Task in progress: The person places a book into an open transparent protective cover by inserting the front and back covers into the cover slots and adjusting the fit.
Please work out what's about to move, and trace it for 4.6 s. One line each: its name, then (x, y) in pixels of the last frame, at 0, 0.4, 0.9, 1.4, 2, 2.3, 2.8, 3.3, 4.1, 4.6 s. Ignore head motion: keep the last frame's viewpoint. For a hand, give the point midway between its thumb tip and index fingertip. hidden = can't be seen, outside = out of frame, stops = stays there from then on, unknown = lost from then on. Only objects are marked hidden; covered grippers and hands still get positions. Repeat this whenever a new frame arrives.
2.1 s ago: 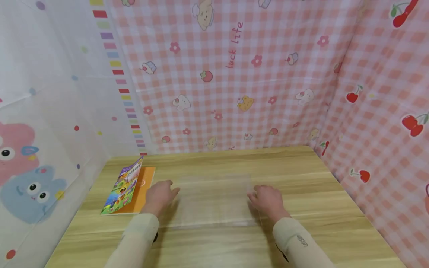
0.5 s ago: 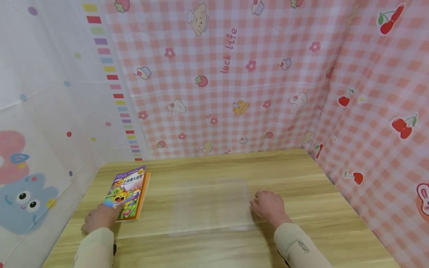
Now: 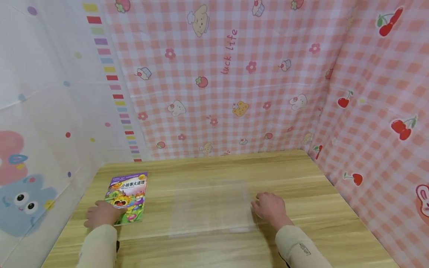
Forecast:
colorful children's book: (126, 197) (128, 196) (124, 169) (186, 163) (234, 189) (233, 193) (231, 201) stops
left hand: (116, 203) (120, 202) (121, 178) (178, 173) (220, 196) (220, 200) (217, 208) (201, 198) (193, 200) unknown
right hand: (252, 198) (253, 199) (255, 198) (255, 197) (264, 199) (263, 200) (259, 201) (254, 196) (244, 185) (236, 181)

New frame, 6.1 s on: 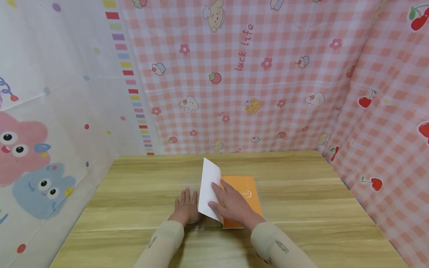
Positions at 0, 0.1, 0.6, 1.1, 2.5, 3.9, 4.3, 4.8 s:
right hand: (211, 190) (208, 187) (206, 185) (210, 194) (208, 200) (212, 196) stops

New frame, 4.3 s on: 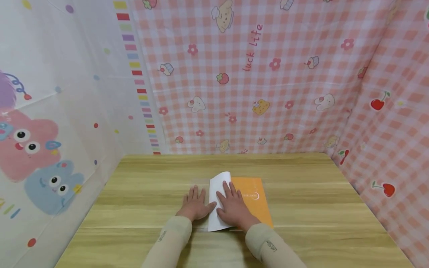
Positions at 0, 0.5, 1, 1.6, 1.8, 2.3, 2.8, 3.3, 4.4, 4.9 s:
colorful children's book: (237, 202) (237, 203) (237, 204) (235, 204) (235, 204) (235, 204) (233, 204) (233, 204) (230, 204) (229, 205)
right hand: (216, 197) (218, 196) (216, 197) (216, 198) (216, 199) (219, 201) (217, 201) (219, 204) (219, 208) (218, 208)

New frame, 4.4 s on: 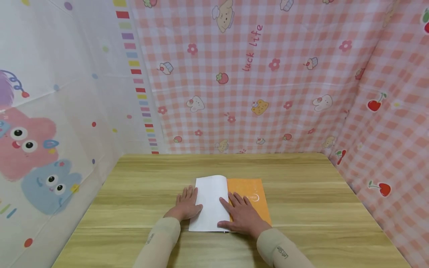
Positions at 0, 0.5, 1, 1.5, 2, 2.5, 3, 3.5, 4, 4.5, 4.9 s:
right hand: (218, 207) (217, 207) (216, 207) (218, 205) (216, 206) (218, 205) (216, 207) (218, 205) (235, 198) (259, 189) (260, 189)

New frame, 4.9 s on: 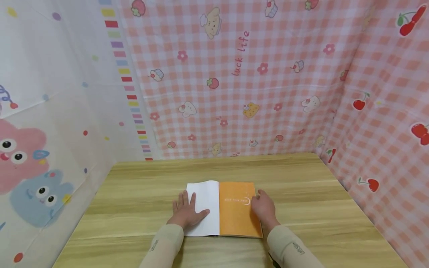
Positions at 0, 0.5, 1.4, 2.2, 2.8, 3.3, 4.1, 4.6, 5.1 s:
colorful children's book: (220, 208) (220, 208) (218, 206) (212, 205) (205, 205) (204, 206) (207, 205) (204, 204) (203, 205)
transparent plastic book cover: hidden hidden (237, 222) (237, 222) (237, 222) (237, 222) (241, 215) (234, 213) (232, 210)
right hand: (254, 190) (253, 189) (237, 177) (223, 181) (223, 188) (222, 186) (228, 192) (230, 198) (231, 205)

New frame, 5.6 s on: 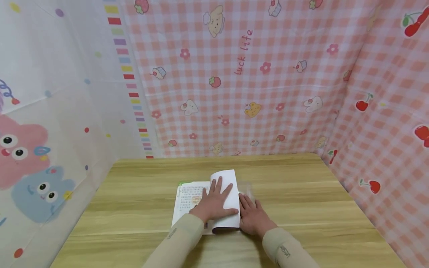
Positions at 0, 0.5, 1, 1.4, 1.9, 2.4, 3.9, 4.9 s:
transparent plastic book cover: (241, 203) (232, 207) (231, 207) (230, 207) (230, 207) (230, 207) (234, 200) (235, 199)
left hand: (233, 194) (225, 199) (219, 197) (217, 197) (218, 199) (220, 200) (219, 201) (218, 197)

